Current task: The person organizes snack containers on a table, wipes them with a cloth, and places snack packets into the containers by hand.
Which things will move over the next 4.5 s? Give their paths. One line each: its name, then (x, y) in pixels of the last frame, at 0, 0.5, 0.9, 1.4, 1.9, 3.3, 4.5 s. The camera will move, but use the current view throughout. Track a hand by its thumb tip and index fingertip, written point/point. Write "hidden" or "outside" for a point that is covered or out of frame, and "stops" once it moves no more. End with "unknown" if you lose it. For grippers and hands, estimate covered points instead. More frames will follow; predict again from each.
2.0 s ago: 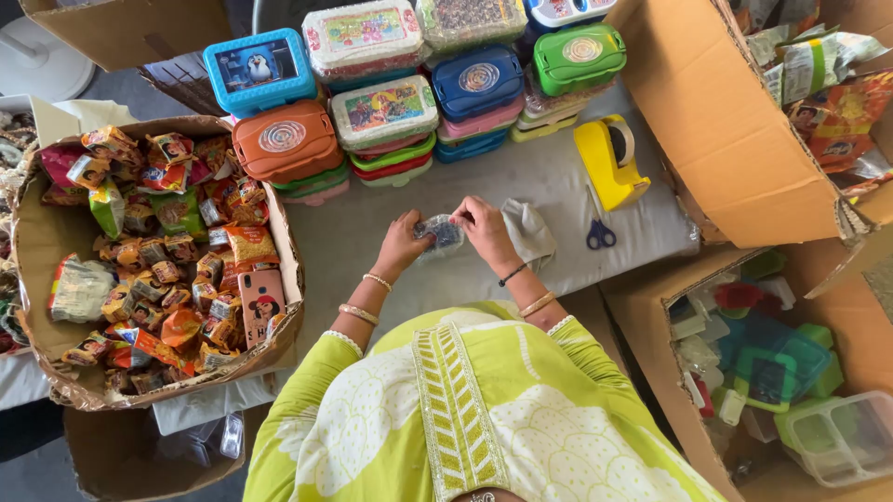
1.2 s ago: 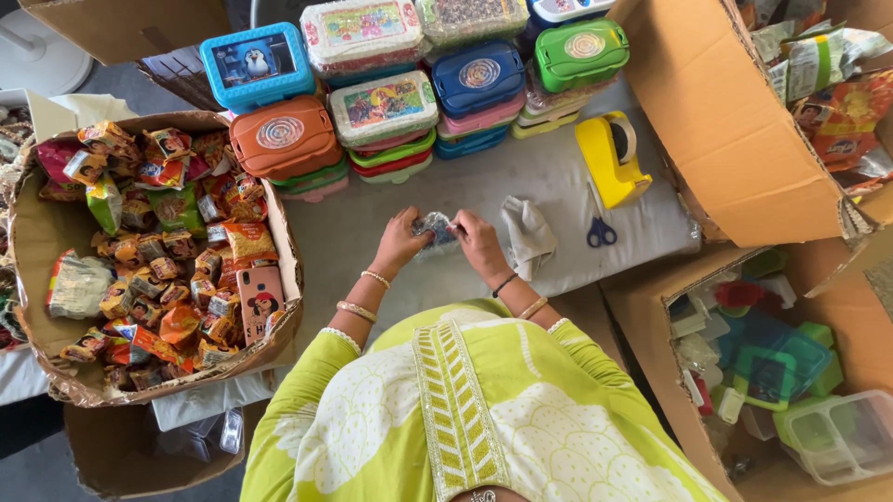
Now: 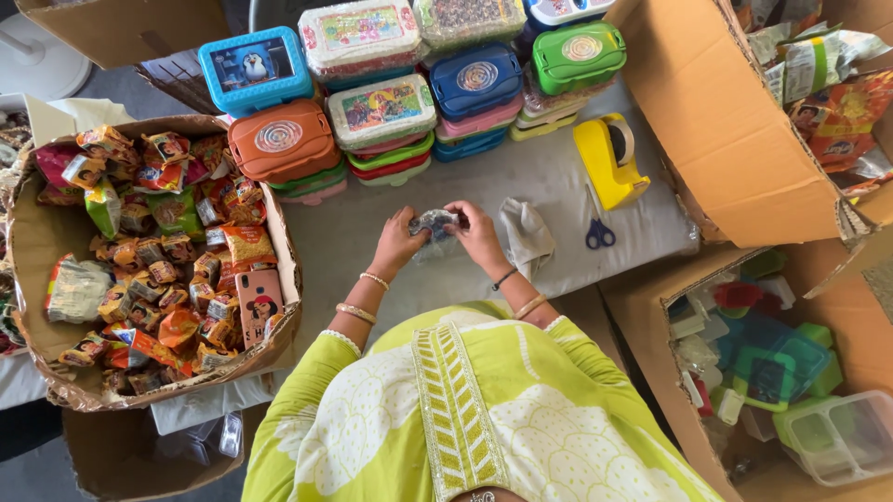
right hand: (443, 226)/(448, 209) (445, 220)/(452, 211) (444, 225)/(450, 217) (439, 224)/(441, 214) (437, 232)/(444, 217) (429, 226)/(433, 221) (438, 212)/(433, 207)

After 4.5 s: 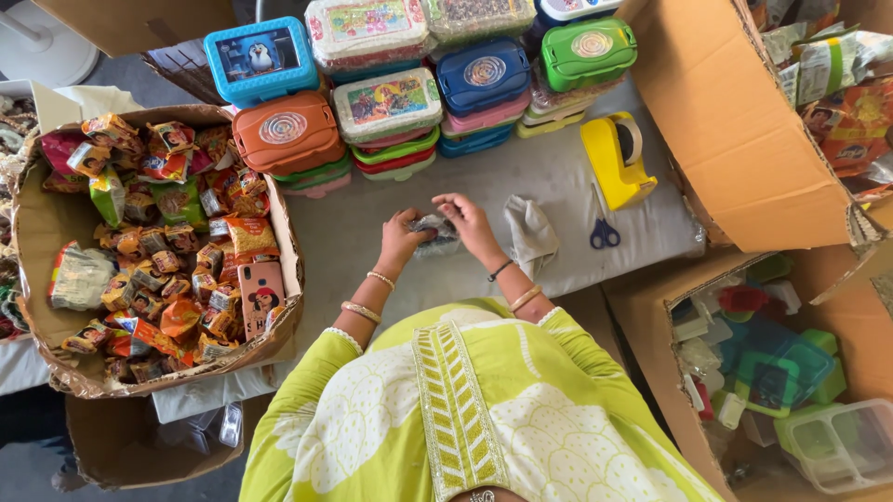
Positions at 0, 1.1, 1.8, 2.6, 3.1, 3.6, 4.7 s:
left hand: (436, 234)/(424, 220) (435, 232)/(428, 215) (435, 231)/(429, 221) (435, 232)/(429, 222) (431, 225)/(419, 211) (412, 210)/(409, 205) (422, 204)/(414, 201)
right hand: (442, 207)/(436, 202) (447, 232)/(443, 215) (441, 226)/(445, 214) (440, 235)/(443, 217) (432, 221)/(441, 211) stops

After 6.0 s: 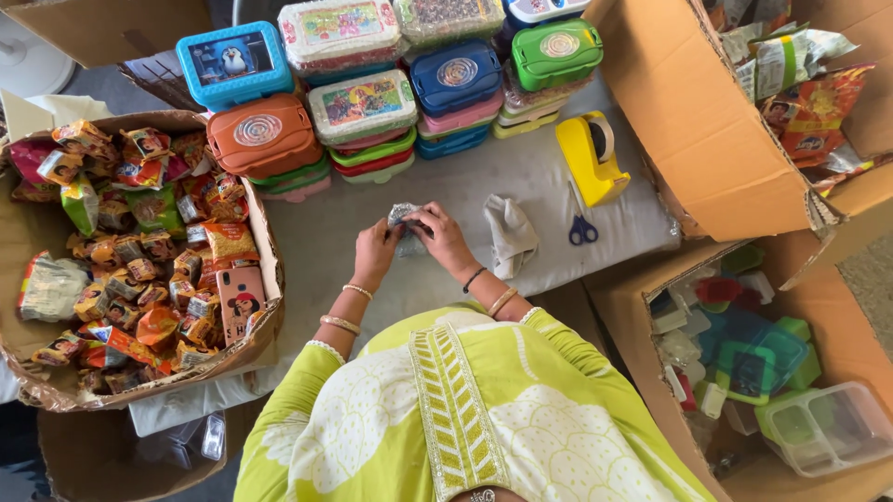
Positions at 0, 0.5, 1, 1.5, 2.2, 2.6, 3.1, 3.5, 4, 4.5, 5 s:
left hand: (402, 225)/(390, 234) (409, 231)/(389, 240) (404, 230)/(395, 236) (404, 226)/(390, 235) (405, 225)/(385, 232) (398, 219)/(388, 228) (393, 219)/(384, 227) (399, 223)/(389, 231) (397, 219)/(383, 218) (392, 215)/(387, 217) (391, 225)/(377, 215)

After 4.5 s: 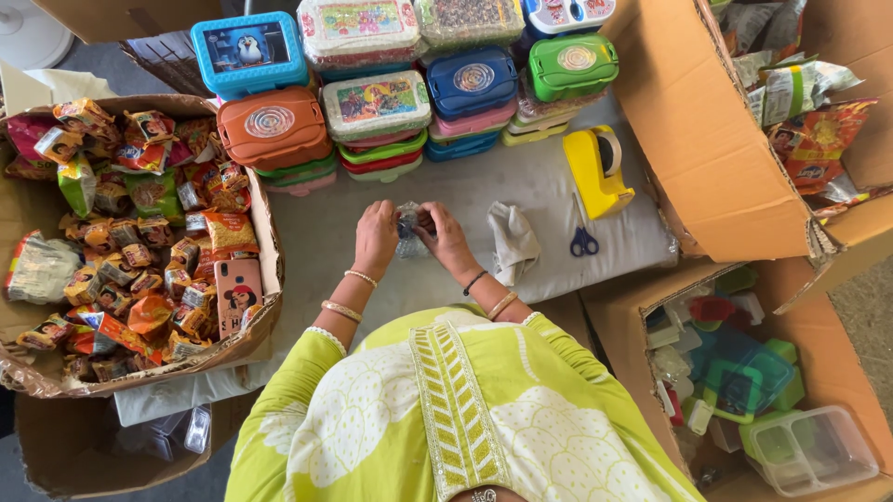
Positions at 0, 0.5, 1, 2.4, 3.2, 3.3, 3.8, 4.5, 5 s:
left hand: (397, 213)/(392, 214) (395, 223)/(383, 212) (408, 231)/(407, 226) (414, 250)/(417, 235) stops
right hand: (413, 229)/(419, 210) (414, 228)/(420, 210) (414, 228)/(420, 210) (420, 210)/(418, 205) (418, 207)/(417, 205) (419, 206)/(417, 198) (420, 210)/(420, 203) (417, 214)/(418, 202) (420, 221)/(415, 215)

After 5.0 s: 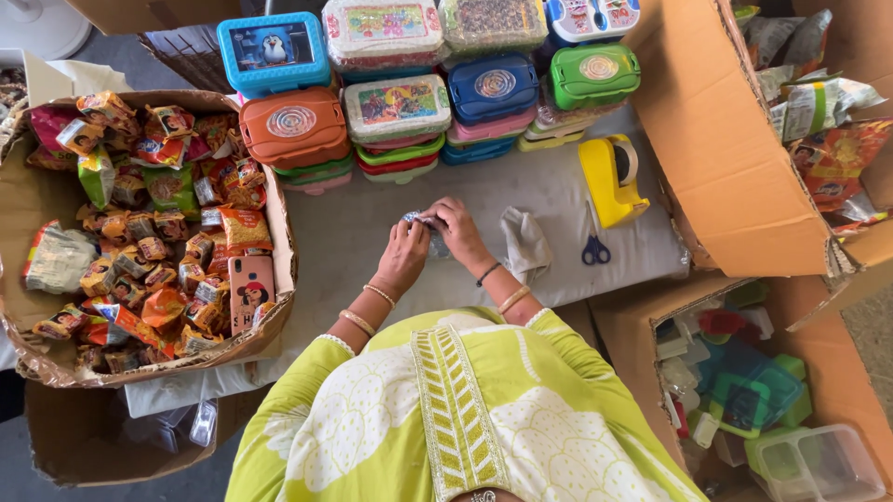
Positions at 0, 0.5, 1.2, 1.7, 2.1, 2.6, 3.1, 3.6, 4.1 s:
left hand: (418, 245)/(423, 228) (417, 237)/(412, 212) (409, 238)/(424, 218) (410, 236)/(424, 224) (425, 226)/(422, 219) (424, 233)/(420, 206) (436, 246)/(429, 222) (433, 250)/(425, 225) (428, 247)/(423, 221)
right hand: (429, 220)/(424, 214) (438, 232)/(424, 214) (442, 232)/(432, 221) (441, 229)/(436, 224) (440, 225)/(439, 222) (438, 220)/(439, 210) (440, 240)/(441, 215) stops

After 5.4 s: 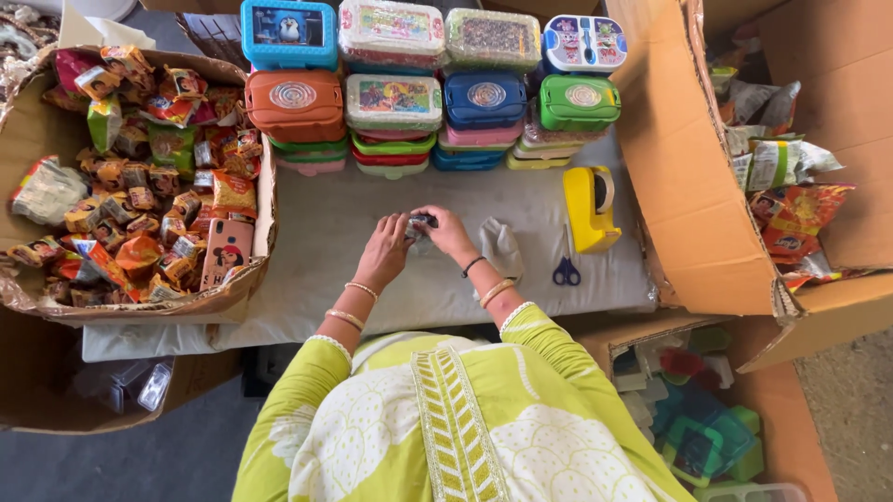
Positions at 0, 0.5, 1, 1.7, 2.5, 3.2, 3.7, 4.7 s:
right hand: (413, 224)/(414, 212) (418, 225)/(418, 215) (420, 225)/(418, 210) (425, 233)/(421, 217) (635, 224)/(636, 223) (627, 218)/(629, 220) (620, 220)/(620, 225) (601, 259)/(604, 259)

